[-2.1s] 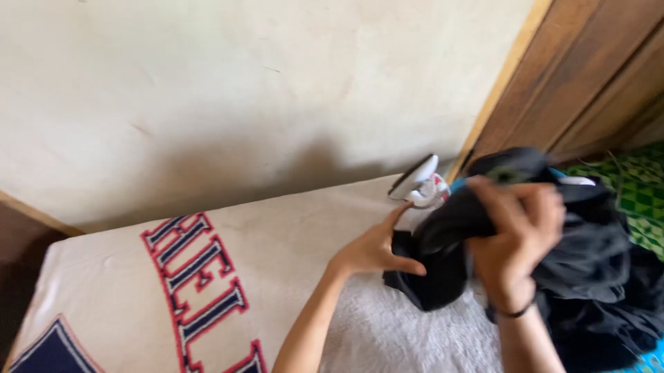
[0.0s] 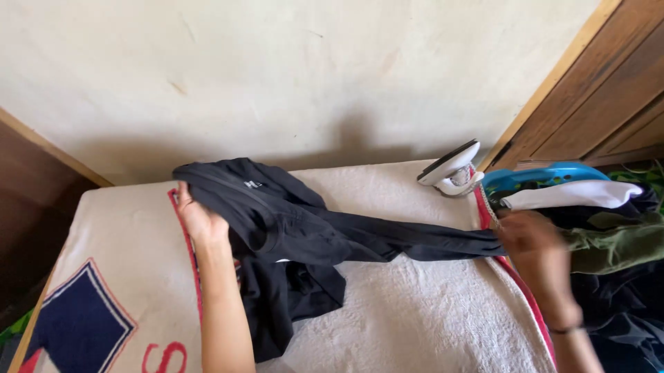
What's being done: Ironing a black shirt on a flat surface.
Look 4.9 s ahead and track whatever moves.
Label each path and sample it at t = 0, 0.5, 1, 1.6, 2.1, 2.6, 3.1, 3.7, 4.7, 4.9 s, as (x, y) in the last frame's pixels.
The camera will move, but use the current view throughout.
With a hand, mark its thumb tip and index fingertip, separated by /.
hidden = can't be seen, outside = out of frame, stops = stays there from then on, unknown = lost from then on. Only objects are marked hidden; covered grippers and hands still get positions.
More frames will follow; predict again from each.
black long-sleeved shirt: (285, 233) (227, 229) (292, 266) (288, 322) (236, 237) (211, 262) (223, 246) (216, 256) (208, 236) (213, 254)
left hand: (179, 177)/(192, 165) outside (296, 257)/(288, 215) (243, 298)/(236, 293) (165, 185)/(173, 187) (95, 161)/(103, 166) (276, 253)/(279, 215) (207, 309)/(230, 265) (261, 218)/(258, 193) (255, 267)/(269, 235)
right hand: (511, 238)/(514, 229) (395, 229)/(386, 224) (423, 213)/(422, 198) (449, 233)/(438, 234) (473, 212)/(464, 205) (476, 229)/(469, 224) (443, 246)/(456, 225) (486, 268)/(479, 265) (454, 216)/(463, 209) (459, 255)/(456, 241)

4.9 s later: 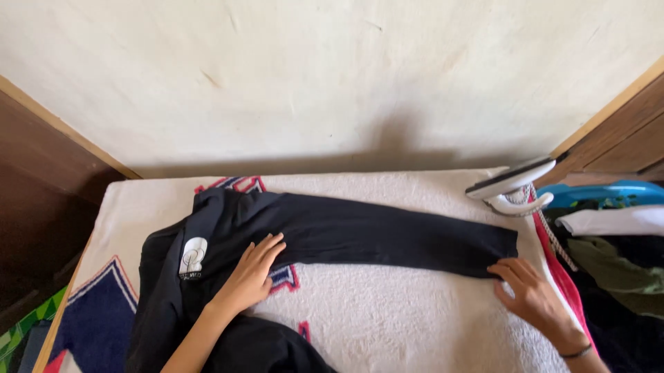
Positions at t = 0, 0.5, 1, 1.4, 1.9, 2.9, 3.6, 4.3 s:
black long-sleeved shirt: (223, 259) (229, 246) (237, 252) stops
white corded iron: (513, 186) (513, 186) (513, 186) (513, 186) (587, 245) (448, 256) (500, 251) (496, 282)
left hand: (266, 277)/(283, 244) (246, 280)/(279, 247) (367, 264)/(368, 233) (385, 255)/(377, 233) (425, 261)/(429, 245) (403, 244)/(408, 224) (405, 243)/(410, 224) (410, 235)/(412, 217)
right hand: (494, 285)/(493, 269) (513, 283)/(508, 273) (431, 260)/(438, 231) (517, 209)/(527, 199) (581, 223)/(613, 217) (446, 237)/(440, 216) (506, 231)/(502, 210) (493, 264)/(490, 239)

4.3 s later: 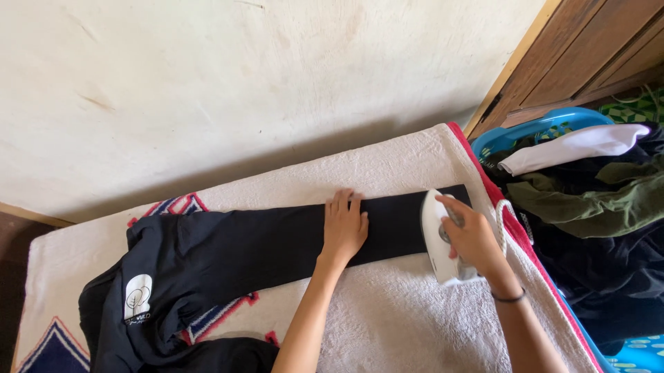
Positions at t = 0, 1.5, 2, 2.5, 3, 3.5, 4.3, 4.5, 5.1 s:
white corded iron: (446, 238) (387, 221) (369, 223) (352, 223) (349, 230) (341, 232) (324, 247) (319, 233) (318, 240)
left hand: (364, 214)/(362, 196) (347, 200)/(337, 203) (322, 200)/(318, 205) (320, 199)/(317, 202) (318, 204)/(309, 207) (299, 204)/(295, 205) (294, 204)/(292, 208) stops
right hand: (442, 222)/(435, 199) (374, 202)/(368, 183) (353, 207)/(347, 187) (336, 207)/(328, 189) (333, 217)/(326, 196) (323, 219)/(316, 199) (301, 235)/(291, 215) (299, 218)/(291, 199) (296, 227)/(288, 207)

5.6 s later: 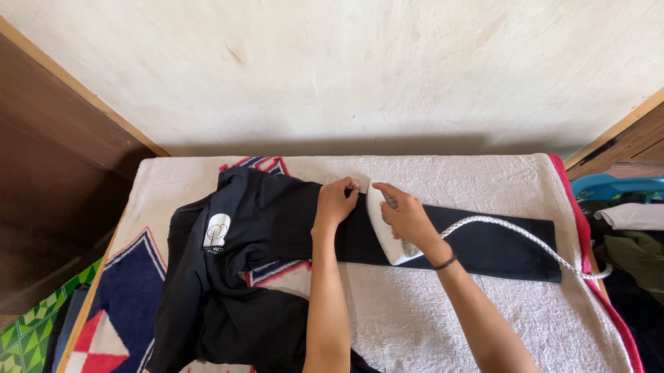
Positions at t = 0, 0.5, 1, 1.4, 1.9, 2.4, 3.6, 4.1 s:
black long-sleeved shirt: (257, 240) (257, 240) (257, 240) (242, 239) (261, 239) (255, 228) (238, 231) (239, 230)
white corded iron: (394, 226) (463, 236) (513, 245) (479, 247) (424, 232) (378, 210) (322, 196) (283, 186)
left hand: (355, 190)/(357, 185) (356, 190)/(358, 186) (351, 195)/(354, 188) (328, 193)/(323, 191) (298, 184)/(295, 184) (280, 176)/(276, 176) (240, 174)/(240, 167) (233, 172)/(236, 164)
right hand: (382, 204)/(374, 185) (451, 222)/(442, 203) (510, 231)/(523, 213) (484, 236)/(477, 217) (420, 217)/(418, 201) (369, 198)/(367, 189) (305, 188)/(307, 178) (264, 175)/(269, 167)

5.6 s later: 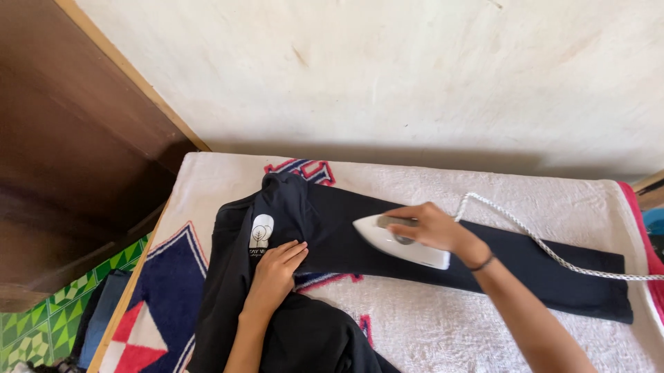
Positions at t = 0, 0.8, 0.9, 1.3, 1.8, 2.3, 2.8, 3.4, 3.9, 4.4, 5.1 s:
white corded iron: (404, 238) (390, 248) (425, 256) (497, 271) (361, 250) (349, 276) (331, 263) (318, 207) (330, 254) (321, 210) (350, 223)
left hand: (288, 266)/(304, 248) (310, 257)/(294, 269) (313, 255)/(297, 262) (326, 268)/(311, 215) (319, 277)/(287, 215) (313, 275)/(287, 215) (302, 245)/(292, 212) stops
right hand: (390, 228)/(386, 218) (374, 243)/(365, 233) (414, 251)/(402, 242) (492, 262)/(482, 255) (340, 239)/(336, 232) (323, 253)/(324, 247) (320, 253)/(315, 235) (305, 187)/(303, 174) (317, 243)/(310, 223) (308, 192)/(306, 177) (337, 204)/(330, 190)

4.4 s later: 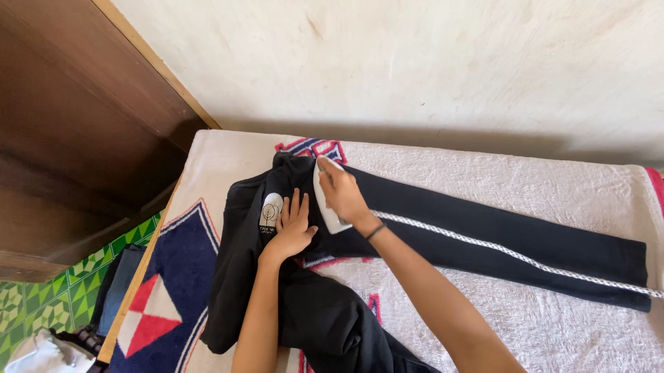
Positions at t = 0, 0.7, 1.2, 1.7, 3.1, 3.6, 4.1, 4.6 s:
white corded iron: (333, 194) (362, 208) (393, 235) (385, 208) (519, 242) (399, 226) (342, 194) (474, 250)
left hand: (315, 231)/(306, 196) (316, 229)/(307, 195) (312, 229)/(304, 194) (328, 219)/(326, 191) (356, 201)/(338, 176) (316, 191)/(306, 172) (311, 185)/(307, 169) (318, 190)/(311, 172)
right hand: (320, 175)/(318, 160) (350, 188)/(342, 173) (384, 221)/(372, 204) (370, 183)/(363, 172) (516, 226)/(510, 203) (386, 220)/(374, 201) (327, 182)/(317, 166) (464, 242)/(454, 216)

